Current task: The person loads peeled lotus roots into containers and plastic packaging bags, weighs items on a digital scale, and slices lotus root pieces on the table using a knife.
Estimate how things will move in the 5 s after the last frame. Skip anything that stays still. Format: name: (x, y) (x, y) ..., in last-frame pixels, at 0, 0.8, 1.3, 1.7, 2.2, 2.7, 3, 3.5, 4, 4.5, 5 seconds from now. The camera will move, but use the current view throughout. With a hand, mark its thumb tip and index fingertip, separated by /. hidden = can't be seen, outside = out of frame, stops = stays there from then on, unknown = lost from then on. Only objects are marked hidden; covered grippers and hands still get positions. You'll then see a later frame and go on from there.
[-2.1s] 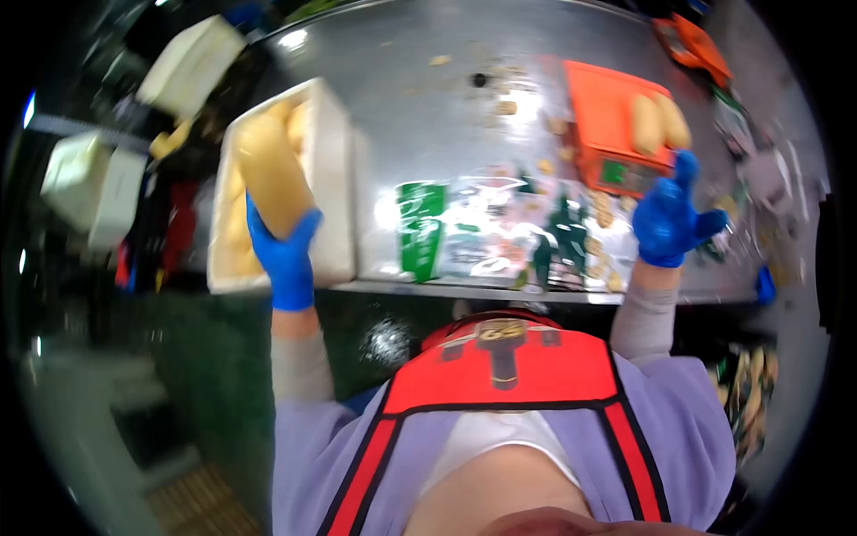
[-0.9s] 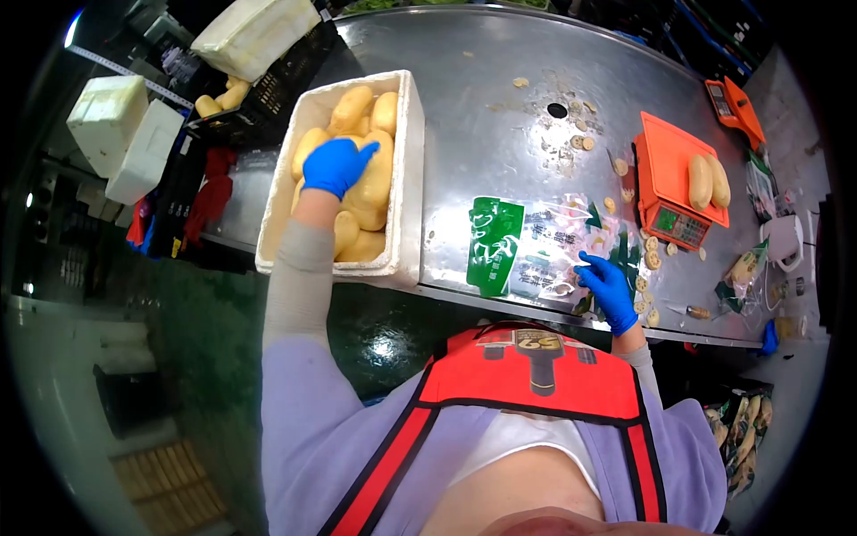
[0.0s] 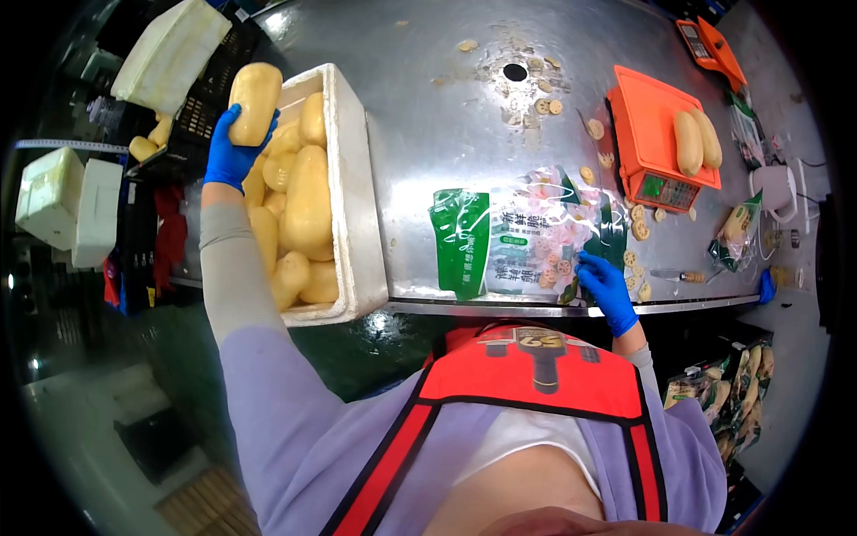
short plump peeled lotus root: (254, 103) (612, 90) (685, 132) (681, 138) stops
tapered peeled lotus root: (687, 142) (687, 142) (687, 142) (687, 142) (687, 142) (687, 142) (687, 142) (687, 142) (687, 142) (708, 144) (695, 180)
oblong peeled lotus root: (707, 138) (707, 138) (716, 144) (713, 226) (676, 247) (465, 146) (268, 154) (267, 166) (285, 182) stops
left hand: (235, 108)/(260, 103) (598, 102)/(572, 85) (682, 151)/(657, 106) (653, 170)/(631, 135) (668, 275)/(666, 220) (473, 161)/(459, 159) (290, 159)/(241, 179) (265, 169)/(219, 192) (619, 261)/(608, 232) (566, 266)/(555, 256) (570, 254)/(567, 252)
right hand: (582, 275)/(581, 257) (713, 199)/(721, 184) (711, 157)/(731, 139) (739, 238)/(720, 223) (698, 229)/(676, 234) (748, 234)/(768, 233) (725, 242)/(722, 240) (742, 245)/(757, 242) (680, 165)/(698, 139) (728, 165)/(712, 153) (725, 210)/(700, 192)

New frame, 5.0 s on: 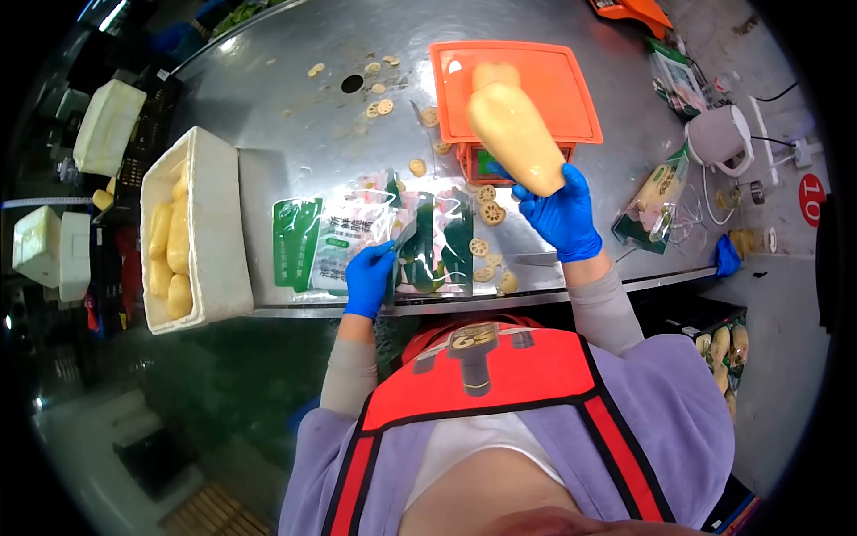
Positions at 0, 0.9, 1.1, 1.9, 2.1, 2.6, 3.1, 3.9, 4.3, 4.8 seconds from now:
short plump peeled lotus root: (495, 80) (495, 80) (495, 80) (495, 80) (495, 80) (495, 80) (495, 80) (485, 95) (452, 174) (505, 240)
tapered peeled lotus root: (517, 138) (420, 236) (411, 243) (363, 239) (362, 226) (365, 218) (356, 202) (341, 209) stops
green and clear printed plastic bag: (372, 241) (362, 242) (363, 242) (349, 204) (345, 214) (373, 214) (364, 221) (369, 226) (355, 230) (355, 230)
left hand: (387, 252)/(390, 250) (381, 242)/(378, 240) (366, 232)/(365, 231) (425, 240)/(420, 237) (438, 246)/(431, 241) (319, 239)/(304, 238) (335, 234)/(339, 234) (315, 246)/(308, 240) (473, 219)/(424, 153) (493, 276)/(479, 213)
right hand: (565, 164)/(522, 151) (447, 251)/(441, 220) (437, 271)/(431, 219) (415, 256)/(411, 243) (401, 258)/(392, 234) (397, 236)/(380, 221) (390, 229)/(382, 226) (489, 102)/(519, 72) (468, 226)/(500, 132) (541, 243)/(534, 205)

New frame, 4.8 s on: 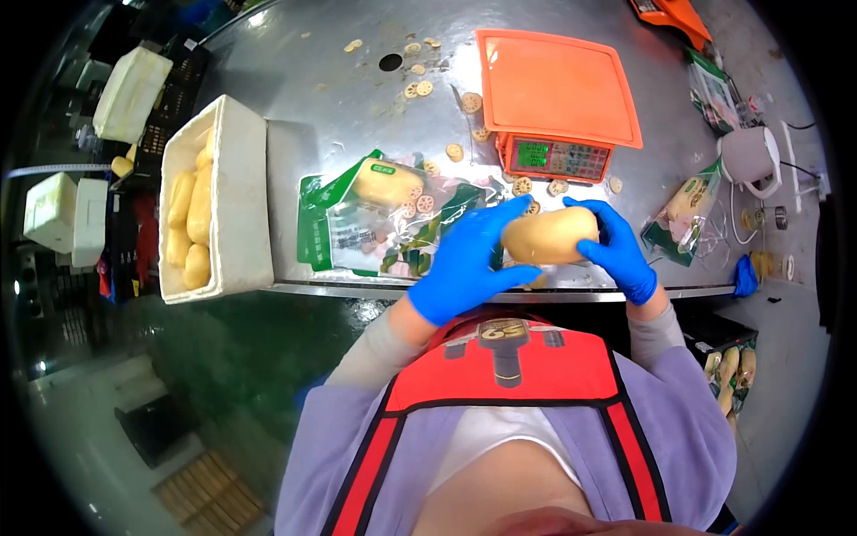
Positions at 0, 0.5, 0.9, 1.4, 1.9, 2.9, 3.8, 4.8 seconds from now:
short plump peeled lotus root: (549, 236) (433, 216) (374, 227) (363, 233) (359, 233) (427, 233) (535, 221) (369, 231)
left hand: (532, 271)/(524, 205) (432, 243)/(442, 257) (431, 259)/(439, 272) (420, 268)/(427, 274) (328, 228)/(333, 234) (329, 222)/(329, 229) (304, 204)/(291, 197) (419, 257)/(429, 268)
right hand: (580, 243)/(575, 203) (465, 224)/(450, 215) (422, 241)/(418, 233) (391, 246)/(395, 236) (378, 233)/(367, 223) (442, 258)/(446, 223) (553, 237)/(553, 214) (402, 252)/(394, 237)

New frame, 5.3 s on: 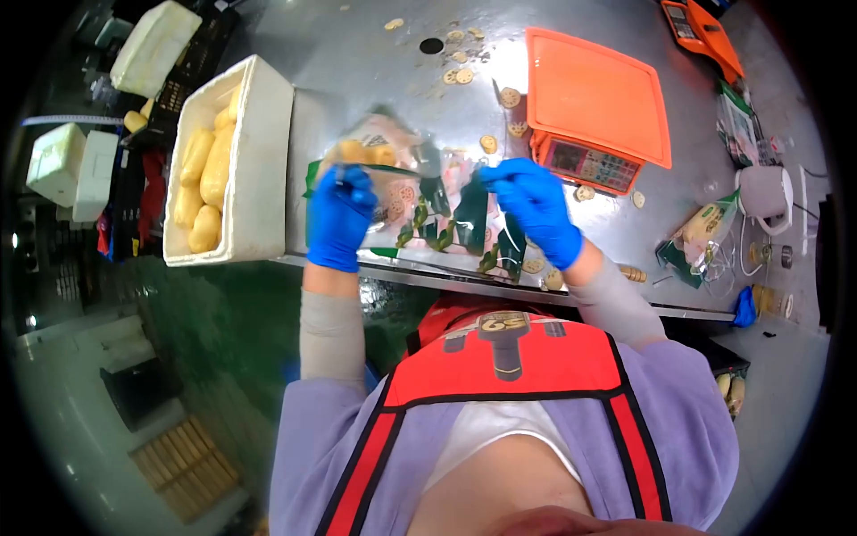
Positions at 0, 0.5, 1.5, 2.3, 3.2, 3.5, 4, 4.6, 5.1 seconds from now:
short plump peeled lotus root: (352, 154) (522, 194) (576, 414) (628, 469) hidden hidden hidden hidden hidden
tapered peeled lotus root: (382, 155) (487, 64) (583, 380) (645, 463) hidden hidden hidden hidden hidden
green and clear printed plastic bag: (386, 167) (542, 113) (602, 418) (643, 475) hidden hidden hidden hidden hidden
green and clear printed plastic bag: (698, 237) (698, 237) (698, 237) (698, 237) (698, 237) (700, 235) (667, 175) (170, 140) (178, 108)
slender peeled lotus root: (699, 229) (699, 229) (699, 229) (699, 229) (699, 229) (701, 227) (664, 177) (193, 155) (180, 118)
left hand: (340, 175)/(350, 173) (404, 102)/(428, 105) (605, 396)/(616, 393) (624, 441)/(640, 427) (508, 268)/(519, 253) (427, 241)/(433, 226) (455, 243)/(438, 192) (131, 174)/(132, 160) (140, 113)/(140, 111)
right hand: (492, 202)/(488, 178) (585, 262)/(595, 229) (608, 417)/(613, 405) (644, 485)/(644, 497) (675, 313)/(671, 303) (712, 251)/(708, 241) (757, 259)/(747, 230) (226, 102)/(214, 107) (427, 207)/(413, 198)

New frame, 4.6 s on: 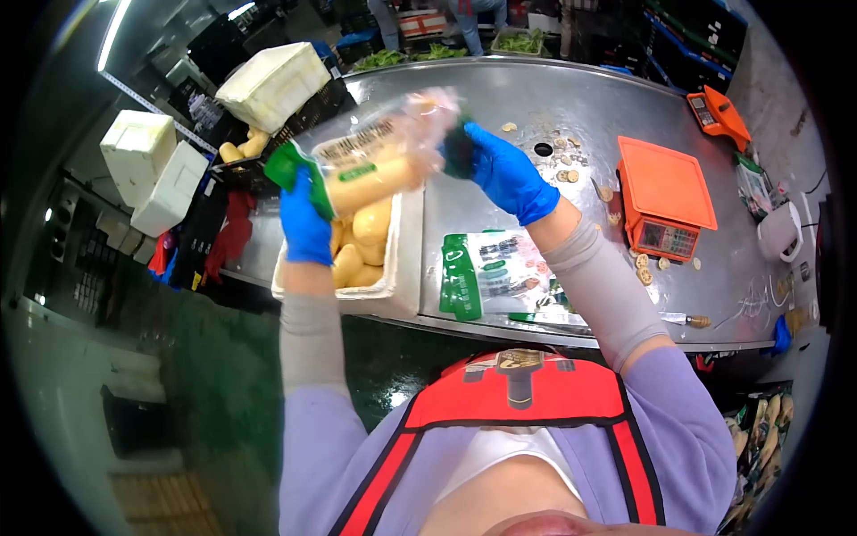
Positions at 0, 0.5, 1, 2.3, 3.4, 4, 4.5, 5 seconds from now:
green and clear printed plastic bag: (368, 154) (326, 144) (328, 133) (529, 186) (513, 266) (497, 273) (540, 278) (569, 279)
slender peeled lotus root: (375, 182) (322, 155) (328, 155) (363, 168) stops
stack of printed plastic bags: (516, 275) (516, 275) (516, 275) (516, 275) (516, 275) (516, 275) (541, 290) (564, 291)
left hand: (308, 168)/(305, 157) (292, 128)/(287, 128) (280, 111)/(286, 103) (467, 178)/(471, 181) (444, 290)/(438, 279) (437, 275)/(434, 275) (490, 283)/(476, 275) (523, 284)/(517, 277)
right hand: (481, 136)/(457, 136) (572, 270)/(558, 265) (588, 300)/(577, 296) (556, 236)/(547, 230) (572, 286)/(562, 292) (556, 246)/(562, 251) (586, 276)/(593, 270) (613, 284)/(612, 278)

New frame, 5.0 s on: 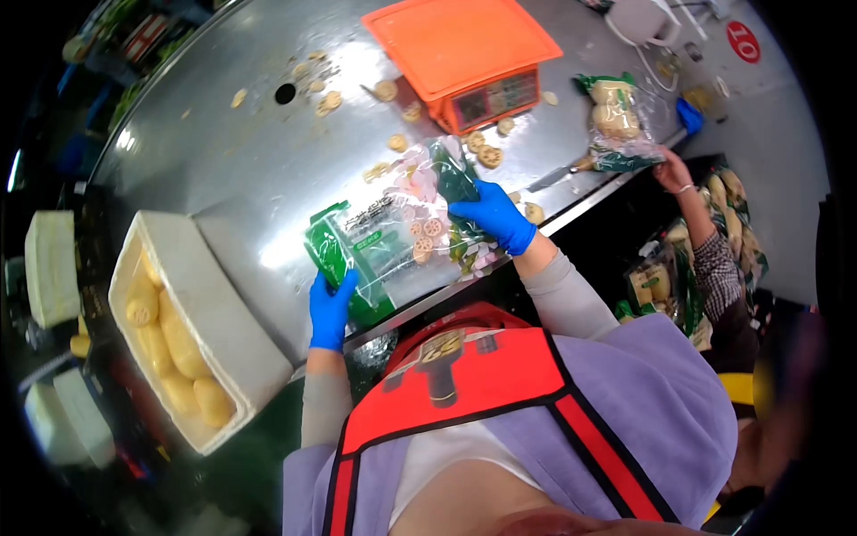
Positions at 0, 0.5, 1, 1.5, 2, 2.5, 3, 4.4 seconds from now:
green and clear printed plastic bag: (399, 228) (418, 221) (411, 225) (387, 225) (373, 253) (415, 223) (410, 225) (416, 247)
stack of printed plastic bags: (404, 236) (417, 229) (411, 235) (390, 236) (387, 260) (426, 228) (424, 228) (411, 265)
left hand: (353, 275)/(343, 266) (368, 268)/(343, 249) (354, 260)/(354, 254) (342, 281)/(331, 264) (315, 291)/(305, 272) (369, 248)/(352, 232) (358, 241)/(351, 236) (295, 300)/(294, 287)
right hand: (452, 208)/(448, 196) (482, 201)/(507, 170) (483, 193)/(471, 195) (459, 218)/(453, 193) (434, 228)/(419, 205) (478, 197)/(478, 193) (470, 191)/(463, 184) (496, 214)/(484, 199)

